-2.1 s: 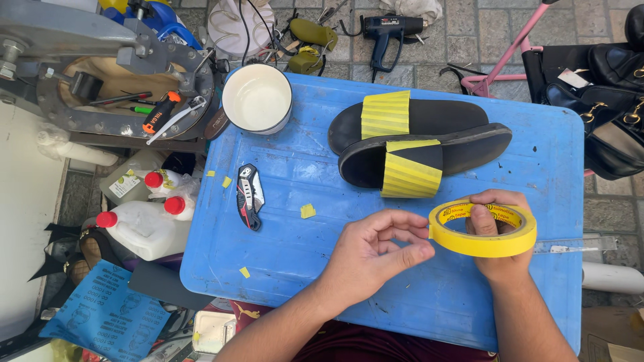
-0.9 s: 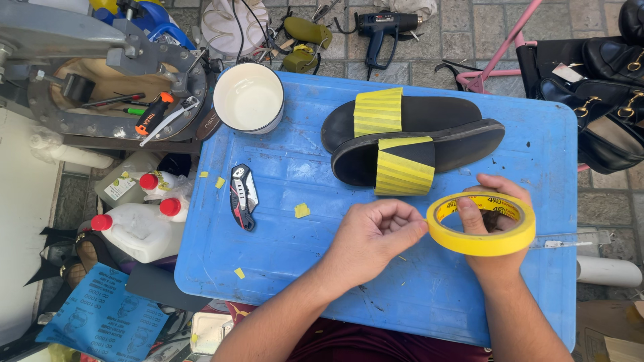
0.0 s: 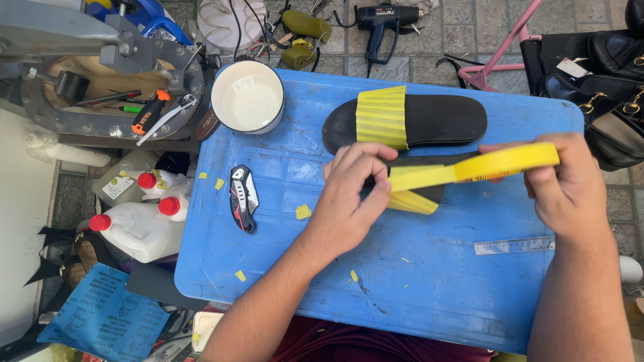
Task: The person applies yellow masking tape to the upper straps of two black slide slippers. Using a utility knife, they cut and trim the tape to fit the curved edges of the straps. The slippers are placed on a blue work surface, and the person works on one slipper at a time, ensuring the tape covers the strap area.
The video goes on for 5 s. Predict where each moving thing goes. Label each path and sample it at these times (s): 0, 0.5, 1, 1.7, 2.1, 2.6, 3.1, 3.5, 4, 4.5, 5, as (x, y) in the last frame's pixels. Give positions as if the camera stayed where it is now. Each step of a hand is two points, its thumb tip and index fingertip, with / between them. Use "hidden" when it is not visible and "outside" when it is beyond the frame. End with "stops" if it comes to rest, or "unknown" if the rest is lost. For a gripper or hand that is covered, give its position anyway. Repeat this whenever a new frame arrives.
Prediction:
yellow masking tape roll: (506, 163) (503, 196) (509, 201) (507, 191) (511, 189) (506, 188) (499, 199) (495, 204) (492, 206) (489, 207) (487, 208)
black slide slipper with yellow-taped strap: (421, 179) (430, 183) (433, 187) (440, 171) (448, 169) (435, 170) (434, 185) (432, 188) (432, 189) (429, 190) (427, 191)
left hand: (387, 186)/(378, 184) (383, 200)/(373, 196) (370, 194)/(354, 195) (461, 223)/(468, 185) (456, 189)/(453, 180) (394, 165)/(387, 166) (381, 184)/(372, 189) (379, 186)/(370, 191) (377, 190)/(371, 194) (375, 195)/(365, 200) (372, 202)/(342, 211)
right hand: (537, 166)/(531, 157) (529, 205)/(518, 190) (539, 209)/(534, 197) (542, 206)/(531, 189) (537, 204)/(526, 187) (535, 204)/(529, 184) (518, 212)/(521, 193) (514, 221)/(516, 203) (511, 224)/(517, 210) (502, 220)/(505, 201) (502, 221)/(504, 203)

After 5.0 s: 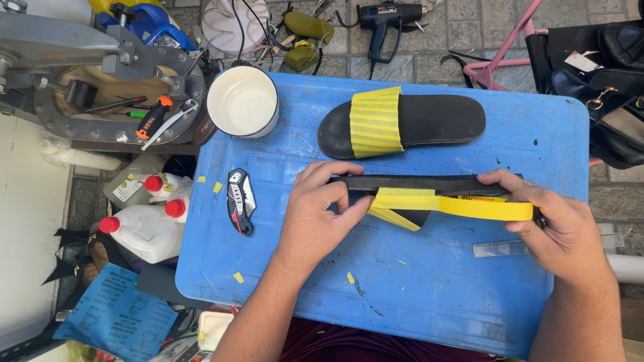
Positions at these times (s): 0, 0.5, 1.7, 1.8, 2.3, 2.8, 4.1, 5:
black thread snips: (539, 218) (540, 219) (544, 216) (543, 216) (539, 216) (536, 214) (533, 209) (537, 203)
left hand: (367, 204)/(337, 213) (379, 205)/(375, 194) (382, 212)/(379, 207) (381, 212)/(376, 208) (378, 211)/(351, 215) (365, 226)/(408, 197) (385, 212)/(385, 196) (389, 208)/(383, 190)
right hand: (501, 222)/(504, 203) (502, 223)/(505, 201) (508, 221)/(508, 206) (509, 223)/(507, 206) (503, 223)/(499, 206) (503, 220)/(497, 201) (497, 216)/(496, 199) (500, 209)/(504, 197)

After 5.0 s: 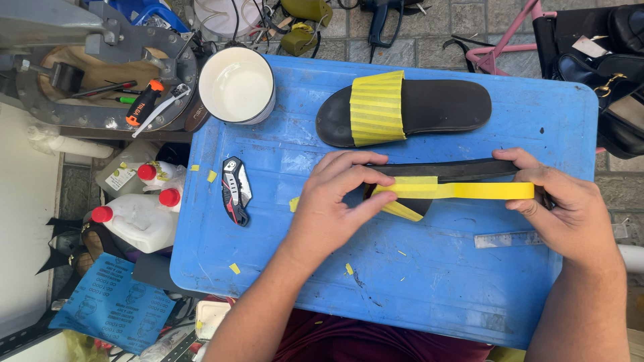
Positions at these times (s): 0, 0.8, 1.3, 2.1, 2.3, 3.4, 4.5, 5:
yellow masking tape roll: (491, 190) (493, 190) (493, 192) (486, 187) (486, 191) (502, 193) (502, 190) (520, 164)
black slide slipper with yellow-taped strap: (428, 181) (429, 181) (424, 178) (428, 184) (437, 182) (438, 184) (437, 185) (418, 197)
black thread snips: (543, 197) (546, 197) (546, 200) (550, 198) (561, 204) (443, 247) (438, 238) (462, 241)
left hand: (392, 200)/(386, 181) (370, 188)/(377, 171) (378, 189)/(371, 181) (483, 194)/(499, 182) (468, 198)/(481, 191) (473, 203)/(491, 192) (475, 200)/(493, 189) (466, 177)/(488, 160)
right hand: (504, 203)/(509, 191) (509, 203)/(512, 193) (508, 207)/(509, 192) (506, 203)/(507, 180) (516, 202)/(523, 177) (457, 243)/(435, 223) (449, 226)/(434, 214) (428, 239)/(446, 225)

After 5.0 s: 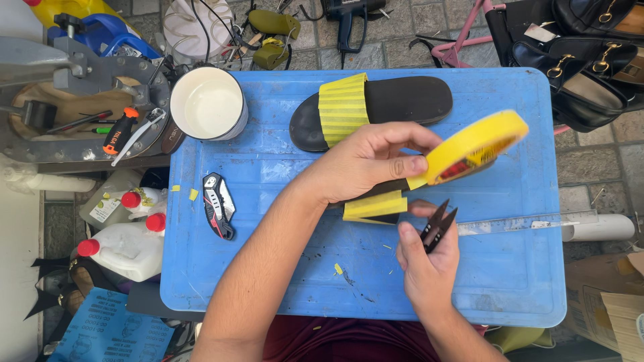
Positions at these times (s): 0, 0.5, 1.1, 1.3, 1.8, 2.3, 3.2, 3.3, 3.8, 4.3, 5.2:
yellow masking tape roll: (475, 148) (352, 103) (340, 110) (340, 110) (340, 110) (340, 110) (340, 110) (340, 110) (342, 105) (487, 134) (404, 225)
black slide slipper with yellow-taped strap: (390, 191) (407, 186) (401, 181) (402, 177) (397, 170) (395, 167) (358, 178) (359, 180) (359, 176) (363, 162) (369, 149)
black thread snips: (436, 227) (428, 239) (439, 233) (437, 233) (427, 199) (429, 190) (454, 183) (447, 176) (369, 119) (515, 185) hidden
left hand: (426, 166)/(444, 147) (359, 141)/(360, 120) (374, 213)/(361, 166) (370, 213)/(353, 176) (351, 196)/(343, 182) (342, 227)/(331, 214) (326, 200)/(328, 194) (327, 199)/(331, 191) (331, 218)/(325, 196) (328, 200)/(323, 187) (384, 227)/(369, 213)
right hand: (404, 230)/(420, 213) (392, 225)/(412, 222) (400, 220)/(410, 211) (403, 218)/(411, 208) (405, 205)/(397, 195) (404, 193)/(397, 187) (423, 164)/(416, 174) (416, 159)/(418, 157) (366, 129)/(360, 110) (491, 180)/(490, 155) (417, 247)/(415, 221)

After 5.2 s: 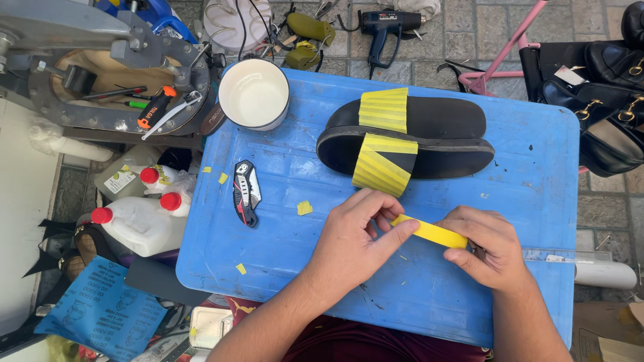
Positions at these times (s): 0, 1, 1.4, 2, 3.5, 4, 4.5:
yellow masking tape roll: (431, 232) (483, 173) (486, 160) (490, 173) (484, 195) (475, 193) (456, 197)
black slide slipper with yellow-taped strap: (406, 158) (406, 158) (406, 158) (410, 163) (410, 170) (405, 173) (404, 175)
black thread snips: hidden (549, 192) (550, 172) (553, 182) (550, 195) (537, 193) (523, 199)
left hand: (416, 230)/(401, 215) (378, 152)/(373, 158) (359, 143)/(355, 151) (360, 157)/(355, 162) (358, 169)/(354, 169) (354, 167)/(353, 161) (350, 167)/(353, 161)
right hand: (441, 256)/(441, 231) (513, 187)/(522, 169) (517, 173)/(528, 150) (514, 178)/(521, 166) (504, 203)/(510, 184) (492, 201)/(497, 183) (478, 212)/(479, 193)

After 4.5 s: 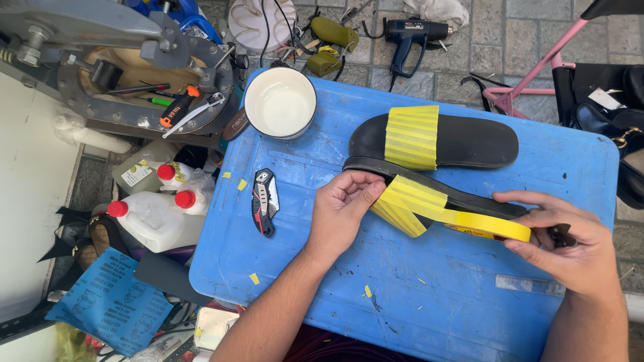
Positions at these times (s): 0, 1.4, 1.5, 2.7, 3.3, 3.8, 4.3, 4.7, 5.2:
yellow masking tape roll: (486, 226) (482, 228) (483, 229) (477, 215) (481, 210) (483, 211) (482, 214) (497, 213) (434, 114)
black slide slipper with yellow-taped strap: (433, 198) (431, 200) (432, 200) (431, 198) (428, 194) (426, 194) (423, 197) (423, 203) (422, 209)
black thread snips: (560, 236) (553, 236) (554, 236) (549, 225) (563, 227) (440, 257) (444, 248) (437, 252) (469, 254)
left hand: (378, 187)/(381, 181) (379, 191)/(391, 197) (378, 193)/(393, 196) (481, 211)/(490, 189) (482, 212)/(485, 205) (484, 214)/(484, 205) (484, 217)/(485, 206) (489, 219)/(490, 208) (415, 157)/(412, 136)
right hand: (509, 244)/(512, 224) (502, 243)/(504, 227) (504, 243)/(505, 226) (505, 231)/(508, 213) (509, 229)/(524, 207) (451, 246)/(428, 238) (457, 233)/(436, 227) (441, 246)/(432, 237) (429, 247)/(439, 238)

